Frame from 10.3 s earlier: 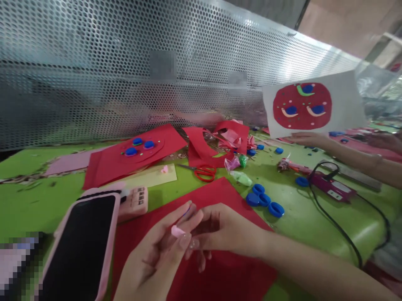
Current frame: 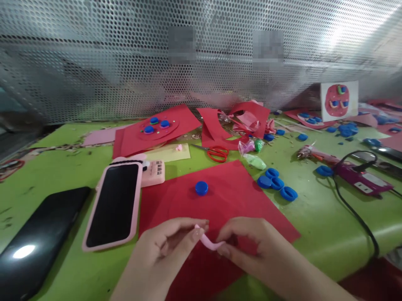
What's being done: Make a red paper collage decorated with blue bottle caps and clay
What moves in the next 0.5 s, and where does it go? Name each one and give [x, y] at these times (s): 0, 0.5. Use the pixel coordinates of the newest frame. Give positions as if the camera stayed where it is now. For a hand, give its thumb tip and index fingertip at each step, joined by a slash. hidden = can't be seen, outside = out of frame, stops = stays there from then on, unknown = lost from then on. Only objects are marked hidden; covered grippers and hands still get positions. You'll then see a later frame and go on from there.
pink clay strip: [208, 242] [202, 204]
left hand: [202, 224]/[203, 220] [200, 195]/[197, 196]
right hand: [215, 246]/[213, 253] [206, 213]/[206, 207]

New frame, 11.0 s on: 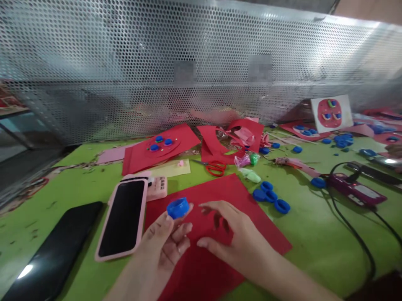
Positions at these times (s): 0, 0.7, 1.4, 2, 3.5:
pink clay strip: hidden [181, 234] [181, 234] [184, 235] [192, 235]
blue bottle cap: [178, 208] [202, 225] [211, 203] [195, 210] [194, 220]
left hand: [182, 214]/[177, 212] [200, 231]/[207, 230] [163, 238]/[174, 219] [173, 231]/[182, 228] [179, 231]/[183, 226]
right hand: [196, 246]/[198, 211] [204, 233]/[207, 217] [215, 208]/[207, 193] [196, 220]/[193, 205] [193, 227]/[193, 214]

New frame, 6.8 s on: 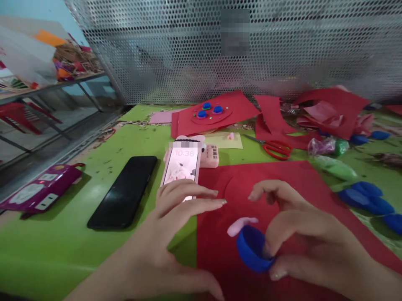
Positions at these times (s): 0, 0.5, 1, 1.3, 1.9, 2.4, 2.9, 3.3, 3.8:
pink clay strip: [241, 224] [255, 216] [273, 206] [282, 216] [277, 216] [271, 212] [252, 202] [253, 192] [252, 195]
blue bottle cap: [254, 249] [270, 231] [300, 202] [305, 209] [293, 210] [286, 208] [269, 198] [271, 191] [269, 194]
left hand: [219, 296]/[222, 207] [263, 228]/[267, 219] unknown
right hand: [258, 271]/[263, 259] [272, 240]/[277, 227] [305, 197]/[292, 199] [304, 203]/[293, 200] [296, 205]/[282, 207] [288, 206]/[281, 208] [279, 198]/[263, 199] [282, 189]/[260, 192] [276, 194]/[258, 196]

